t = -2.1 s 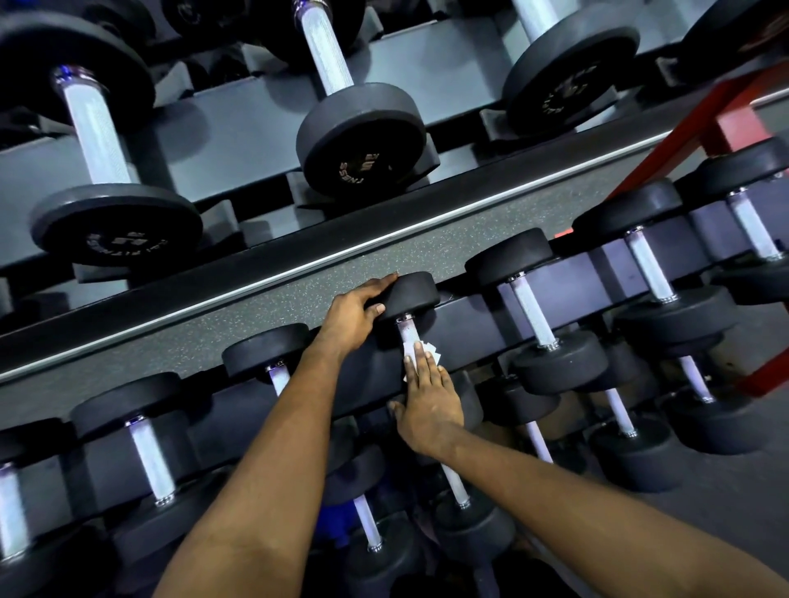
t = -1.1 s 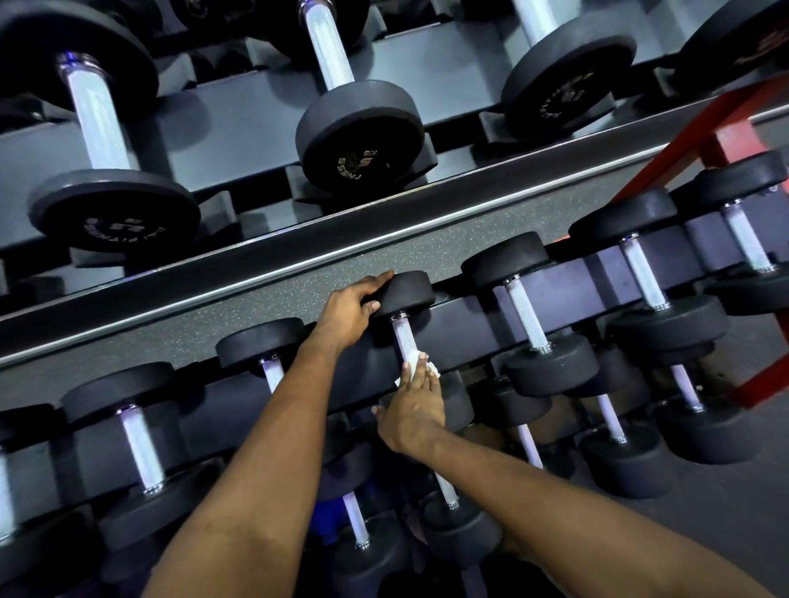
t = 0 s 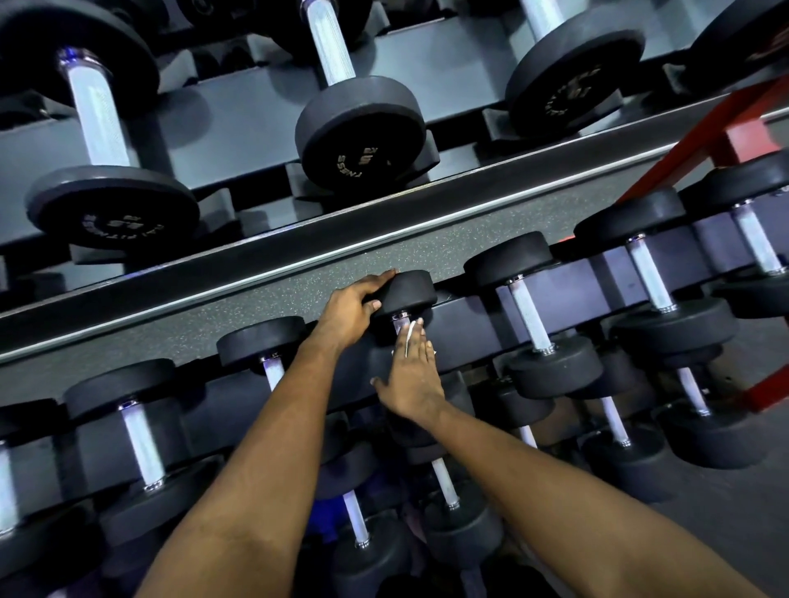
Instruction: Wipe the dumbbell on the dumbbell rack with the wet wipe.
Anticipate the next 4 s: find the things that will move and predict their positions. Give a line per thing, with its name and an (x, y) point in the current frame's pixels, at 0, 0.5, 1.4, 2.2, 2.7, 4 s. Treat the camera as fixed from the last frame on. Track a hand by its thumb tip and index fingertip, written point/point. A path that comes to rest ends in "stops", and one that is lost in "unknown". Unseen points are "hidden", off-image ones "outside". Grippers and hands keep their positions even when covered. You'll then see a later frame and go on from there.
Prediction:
white wet wipe: (411, 338) (423, 364) (413, 363) (407, 332) (404, 368) (355, 421)
left hand: (375, 303)/(389, 268) (375, 302)/(389, 268) (375, 302)/(390, 267) (375, 303)/(389, 268) (374, 304)/(390, 268) (259, 413)/(268, 394)
right hand: (372, 378)/(411, 323) (406, 356)/(402, 360) (431, 367)/(421, 364) (387, 349)/(394, 328) (413, 378)/(401, 374) (366, 408)/(360, 397)

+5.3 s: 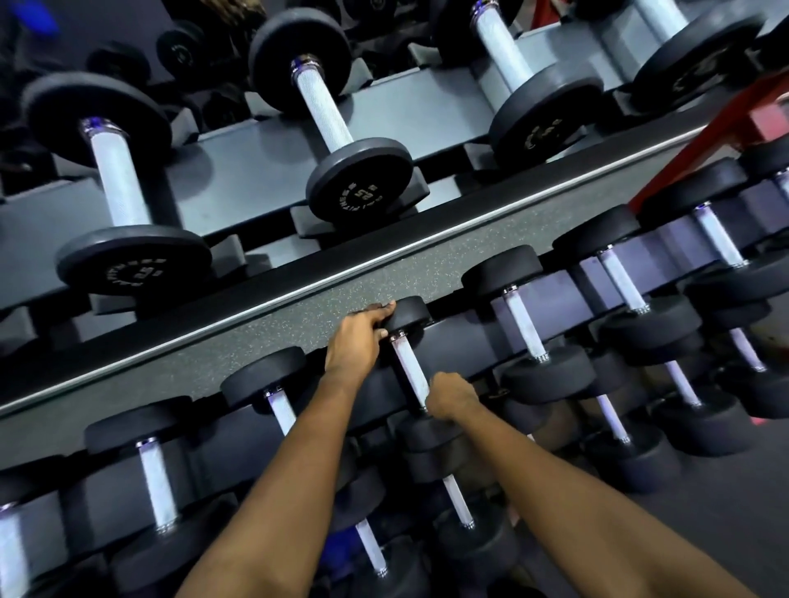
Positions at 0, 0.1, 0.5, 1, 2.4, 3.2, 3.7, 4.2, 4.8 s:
white wet wipe: hidden hidden hidden hidden (406, 416) (429, 389) (434, 385) (425, 372) (424, 371)
right hand: (434, 398)/(439, 390) (435, 399)/(440, 390) (431, 399)/(434, 389) (409, 408)/(414, 402) (406, 411)/(416, 396) (436, 378)/(431, 386) (443, 382)/(435, 391) (426, 379)/(424, 374) (407, 403)/(425, 367)

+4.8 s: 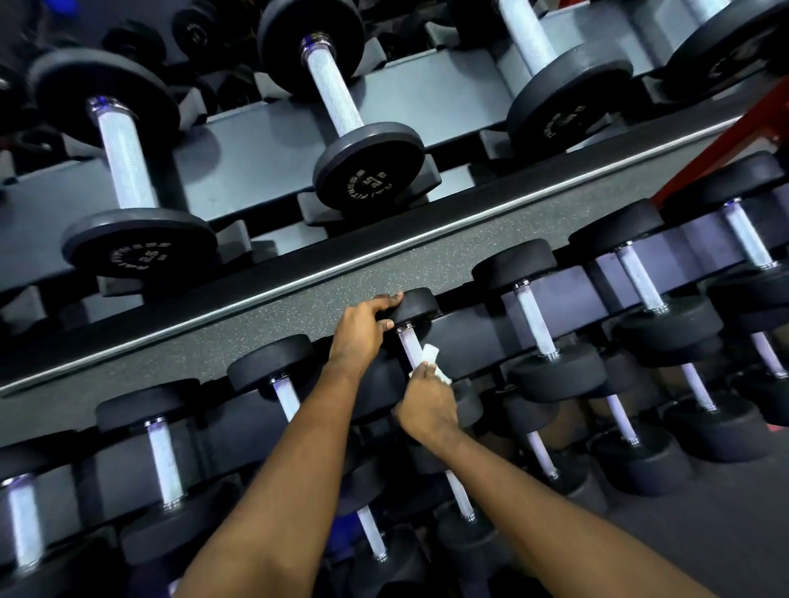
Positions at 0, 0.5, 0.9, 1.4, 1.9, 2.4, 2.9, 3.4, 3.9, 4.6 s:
white wet wipe: (430, 364) (426, 360) (423, 358) (411, 340) (410, 370) (408, 332) (409, 333) (413, 336) (414, 329) (400, 353)
right hand: (411, 395)/(431, 360) (413, 398)/(426, 354) (406, 400)/(413, 359) (404, 381)/(403, 347) (404, 406)/(404, 373) (407, 380)/(392, 342) (399, 374)/(390, 335) (383, 380)/(410, 328) (379, 369)/(416, 329) (389, 339)/(398, 328)

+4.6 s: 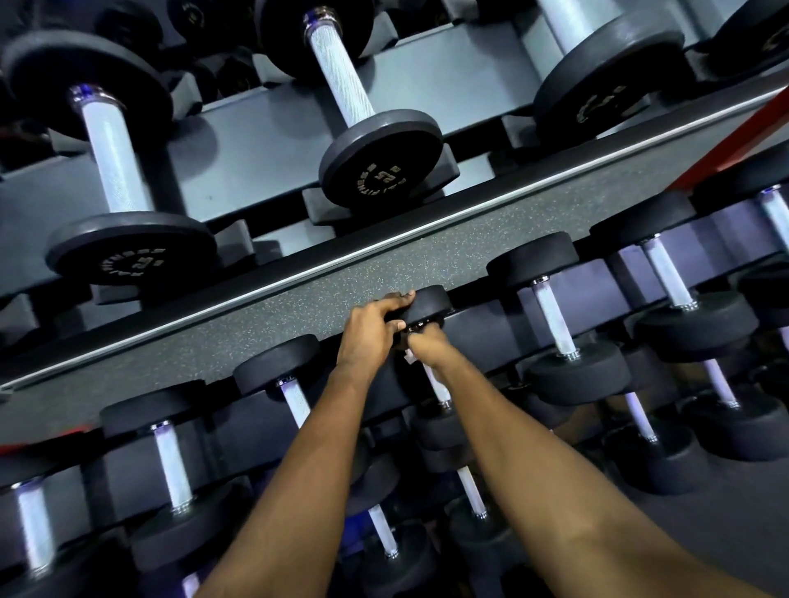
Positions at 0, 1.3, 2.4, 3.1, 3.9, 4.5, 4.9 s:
white wet wipe: (412, 354) (411, 361) (455, 362) (427, 361) (422, 368) (424, 380) (413, 351)
left hand: (398, 329)/(409, 294) (398, 327)/(410, 295) (399, 326)/(410, 293) (405, 369)/(408, 353) (403, 368)/(415, 334) (406, 372)/(406, 374) (392, 332)/(383, 299)
right hand: (400, 339)/(409, 328) (405, 363)/(406, 361) (450, 356)/(452, 345) (438, 355)/(433, 338) (430, 351)/(434, 358) (426, 370)/(436, 364) (416, 347)/(423, 344)

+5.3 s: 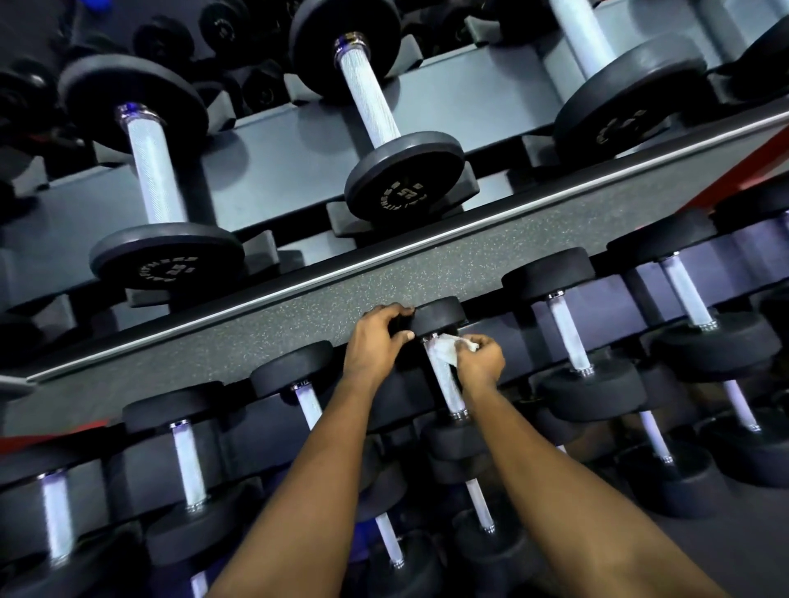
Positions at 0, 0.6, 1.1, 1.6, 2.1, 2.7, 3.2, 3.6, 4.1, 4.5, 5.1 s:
white wet wipe: (451, 349) (447, 384) (448, 363) (444, 379) (439, 382) (440, 362) (438, 389) (448, 403) (448, 444) (419, 462) (350, 420)
left hand: (411, 337)/(409, 314) (411, 335)/(409, 314) (419, 341)/(412, 316) (418, 342)/(410, 314) (406, 346)/(410, 315) (383, 349)/(410, 315) (388, 357)/(401, 317) (381, 379)/(390, 364) (369, 459)/(377, 438) (324, 496)/(334, 473) (260, 417)/(258, 378)
right hand: (460, 344)/(461, 342) (449, 377)/(442, 380) (444, 367)/(436, 366) (454, 375)/(445, 384) (448, 384)/(440, 384) (452, 392)/(431, 377) (455, 407)/(439, 403) (460, 400)/(440, 395) (476, 441)/(443, 437) (437, 457)/(415, 460) (366, 407)/(355, 412)

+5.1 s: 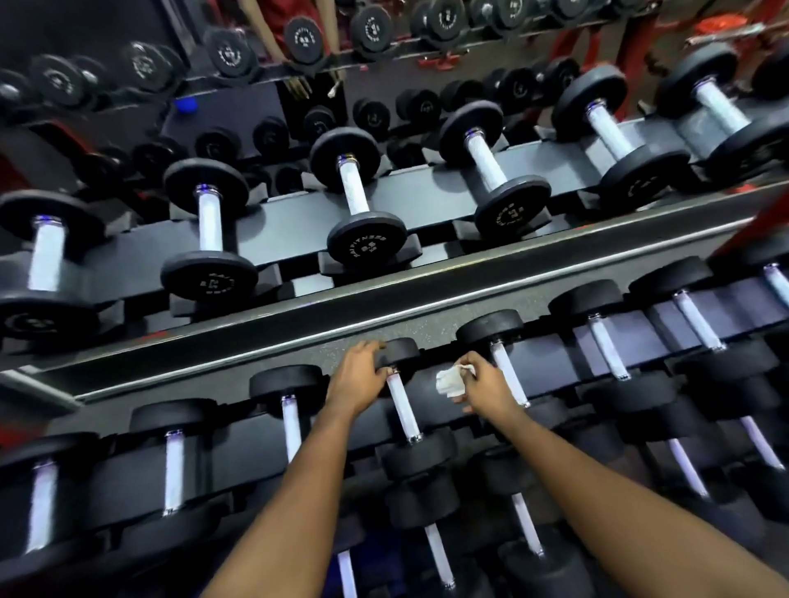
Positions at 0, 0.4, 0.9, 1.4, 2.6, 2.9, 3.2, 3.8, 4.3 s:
white wet wipe: (452, 380) (432, 394) (431, 411) (437, 410) (406, 425) (417, 420) (418, 423) (389, 434) (394, 440)
left hand: (387, 370)/(383, 343) (385, 374)/(373, 335) (372, 376)/(379, 349) (378, 367)/(390, 340) (383, 366)/(380, 340) stops
right hand: (466, 369)/(458, 373) (442, 387)/(438, 389) (442, 406)/(441, 406) (448, 407)/(442, 405) (418, 421)/(417, 420) (422, 423)/(420, 425) (423, 425)/(420, 427) (392, 429)/(391, 427) (402, 423)/(405, 425)

